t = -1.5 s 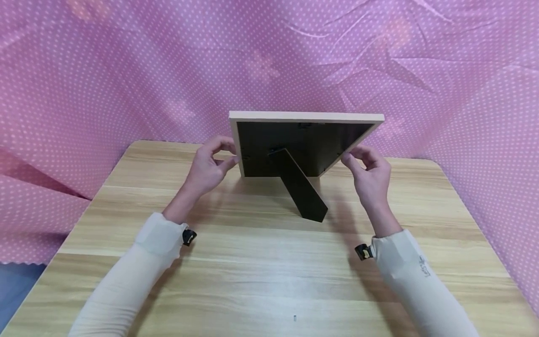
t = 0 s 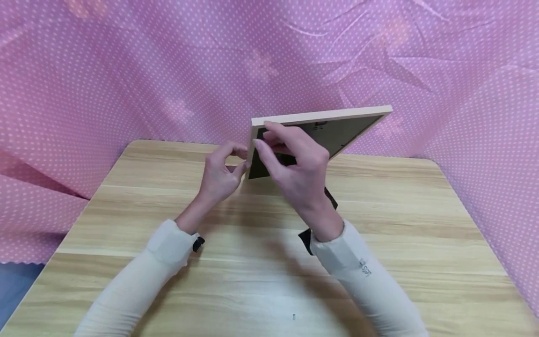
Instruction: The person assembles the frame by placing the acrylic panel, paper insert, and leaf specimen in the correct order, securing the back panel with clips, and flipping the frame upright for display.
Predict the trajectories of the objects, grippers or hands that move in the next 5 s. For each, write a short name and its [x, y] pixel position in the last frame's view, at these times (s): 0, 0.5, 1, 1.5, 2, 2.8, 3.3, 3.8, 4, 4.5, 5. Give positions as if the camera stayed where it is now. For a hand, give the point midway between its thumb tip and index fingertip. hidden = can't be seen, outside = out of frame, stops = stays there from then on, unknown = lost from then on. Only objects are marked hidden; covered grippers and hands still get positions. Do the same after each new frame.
left hand: [245, 158] [253, 161] [258, 164] [267, 128] [329, 84] [375, 88] [354, 75] [329, 64] [323, 63] [303, 61] [290, 61]
right hand: [257, 134] [263, 126] [272, 130] [280, 137] [288, 140] [290, 144] [296, 140] [309, 141] [320, 144] [350, 140] [367, 132]

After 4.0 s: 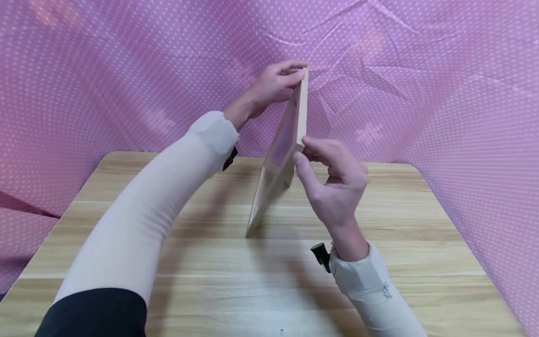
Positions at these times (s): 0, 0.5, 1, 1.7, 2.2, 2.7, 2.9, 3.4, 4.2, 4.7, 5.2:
left hand: [302, 71] [283, 68] [270, 68] [251, 67] [239, 71] [229, 76] [227, 78] [221, 81] [220, 86] stops
right hand: [297, 147] [326, 143] [343, 135] [342, 122] [341, 114] [340, 108] [341, 104] [337, 94] [334, 92] [334, 95] [335, 98]

